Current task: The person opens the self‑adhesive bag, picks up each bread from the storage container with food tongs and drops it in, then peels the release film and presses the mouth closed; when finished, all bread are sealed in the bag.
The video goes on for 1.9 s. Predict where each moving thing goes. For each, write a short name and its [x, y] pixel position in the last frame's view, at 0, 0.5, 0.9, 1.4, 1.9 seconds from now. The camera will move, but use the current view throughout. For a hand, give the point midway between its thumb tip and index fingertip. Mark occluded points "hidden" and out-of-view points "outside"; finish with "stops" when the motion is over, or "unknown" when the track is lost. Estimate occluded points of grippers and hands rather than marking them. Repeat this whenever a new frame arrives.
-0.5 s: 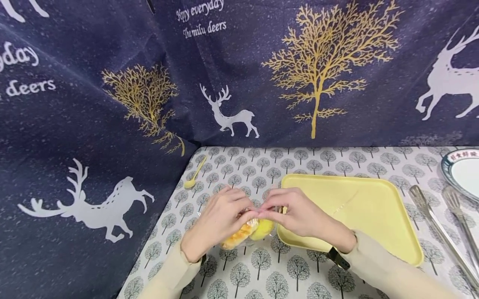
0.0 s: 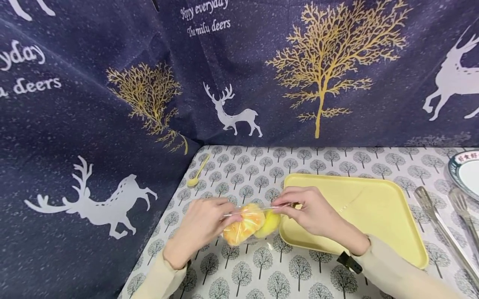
left hand: [237, 217] [218, 206] [210, 204] [213, 193] unknown
right hand: [272, 210] [283, 203] [281, 203] [277, 197] unknown

